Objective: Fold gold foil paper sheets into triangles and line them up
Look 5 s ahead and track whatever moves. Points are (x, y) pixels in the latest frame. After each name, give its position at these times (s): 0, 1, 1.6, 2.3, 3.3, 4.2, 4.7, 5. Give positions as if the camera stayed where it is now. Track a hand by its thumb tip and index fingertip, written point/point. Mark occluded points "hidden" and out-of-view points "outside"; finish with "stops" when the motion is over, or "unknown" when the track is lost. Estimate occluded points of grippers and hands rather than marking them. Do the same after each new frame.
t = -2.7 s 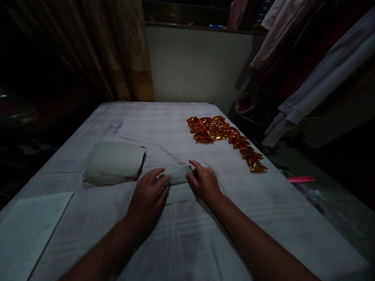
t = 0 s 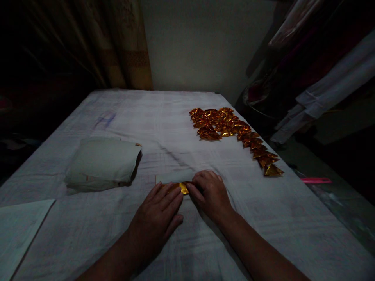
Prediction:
left hand: (179, 213)/(186, 196) (185, 223)/(188, 194) (185, 222)/(187, 192) (184, 221)/(186, 192) (184, 220)/(187, 194) (166, 223)/(169, 197) (157, 225)/(160, 199) (160, 223)/(160, 199)
right hand: (188, 183)/(191, 187) (189, 182)/(192, 187) (189, 183)/(193, 186) (194, 182)/(194, 178) (195, 183)/(192, 180) (189, 183)/(190, 181) (191, 183)/(191, 182) (179, 196)/(175, 178)

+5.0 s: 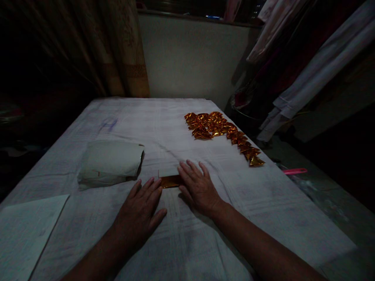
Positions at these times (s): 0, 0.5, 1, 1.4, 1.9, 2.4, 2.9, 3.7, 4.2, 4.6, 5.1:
gold foil paper sheet: (173, 178) (175, 177) (177, 177) (176, 178) (183, 179) (180, 184) (181, 180) (183, 176) stops
left hand: (165, 208)/(163, 189) (164, 208)/(163, 188) (191, 211)/(188, 186) (164, 210)/(166, 188) (175, 207)/(179, 198) (174, 203)/(179, 193) (177, 194)/(177, 191) (173, 190)/(173, 192) (174, 187)/(171, 192) stops
right hand: (180, 186)/(175, 171) (184, 202)/(183, 180) (185, 202)/(184, 179) (185, 202)/(185, 179) (197, 182)/(198, 165) (184, 196)/(176, 190) (182, 196)/(175, 184) (180, 188)/(180, 191) (181, 186)/(183, 189) stops

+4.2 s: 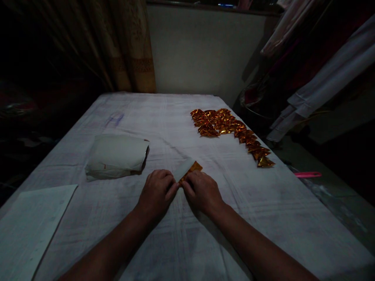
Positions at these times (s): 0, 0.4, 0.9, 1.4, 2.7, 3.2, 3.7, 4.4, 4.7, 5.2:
gold foil paper sheet: (186, 173) (185, 172) (185, 172) (186, 173) (184, 184) (183, 189) (182, 186) (182, 185) stops
left hand: (177, 183)/(174, 188) (176, 184)/(173, 188) (176, 183)/(173, 186) (173, 183)/(174, 185) (169, 192)/(172, 192) (178, 214)/(188, 197) (178, 212)/(189, 198) (178, 211)/(187, 196) (178, 211)/(188, 195) (183, 211)/(191, 195)
right hand: (185, 183)/(186, 185) (185, 183)/(186, 186) (183, 183)/(185, 184) (192, 184)/(191, 184) (196, 189)/(191, 185) (193, 202)/(189, 201) (195, 193)/(195, 194) (194, 199)/(193, 198) (194, 190)/(194, 194) (191, 189)/(194, 192)

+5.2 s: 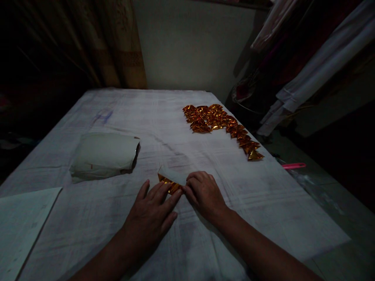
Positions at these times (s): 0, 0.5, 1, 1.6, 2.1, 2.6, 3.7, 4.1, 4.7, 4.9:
gold foil paper sheet: (173, 180) (174, 179) (175, 181) (173, 181) (171, 183) (172, 180) (171, 187) (171, 181) (171, 178) (173, 178)
left hand: (175, 208)/(183, 191) (174, 207)/(182, 192) (174, 207)/(182, 194) (170, 207)/(179, 196) (159, 186)/(163, 181) unknown
right hand: (183, 185)/(186, 188) (184, 185)/(186, 188) (192, 185)/(189, 187) (186, 188)/(185, 188) (182, 193)/(179, 193) (182, 190)/(181, 187) (180, 189)/(181, 185) (178, 177)/(182, 179) (179, 171)/(180, 173) (182, 170)/(180, 171)

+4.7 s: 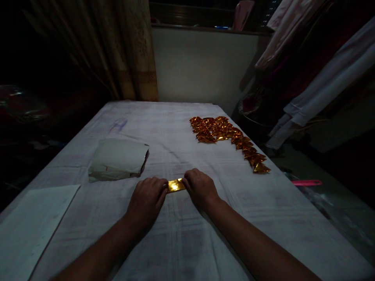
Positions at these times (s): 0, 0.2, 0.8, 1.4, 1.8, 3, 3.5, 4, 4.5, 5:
left hand: (166, 188)/(167, 186) (166, 190)/(173, 186) (163, 196)/(174, 185) (166, 218)/(171, 193) (161, 204)/(164, 194) (170, 189)/(172, 183) (171, 187)/(177, 179) (173, 194)/(177, 192) (174, 200)/(184, 193) (175, 209)/(185, 195)
right hand: (184, 178)/(185, 180) (187, 178)/(185, 179) (180, 204)/(179, 181) (179, 205)/(179, 180) (178, 203)/(180, 180) (190, 198)/(190, 182) (195, 195)/(192, 180) (200, 191)/(191, 181) (191, 198)/(182, 186) (185, 198)/(184, 197)

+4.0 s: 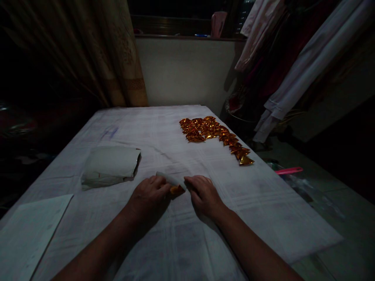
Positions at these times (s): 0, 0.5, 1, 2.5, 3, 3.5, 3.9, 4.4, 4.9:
left hand: (166, 193)/(170, 191) (166, 199)/(175, 190) (168, 207)/(176, 193) (171, 223)/(176, 204) (174, 226)/(177, 208) (175, 224)/(177, 207) (174, 224)/(177, 207) (162, 206)/(167, 202) (167, 187)/(167, 187)
right hand: (191, 188)/(182, 179) (184, 195)/(174, 185) (178, 196)/(177, 195) (177, 197)/(178, 198) (176, 198)/(178, 197) (177, 197)/(178, 196) (178, 195)/(179, 194) (189, 181)/(181, 175) (189, 184)/(182, 182)

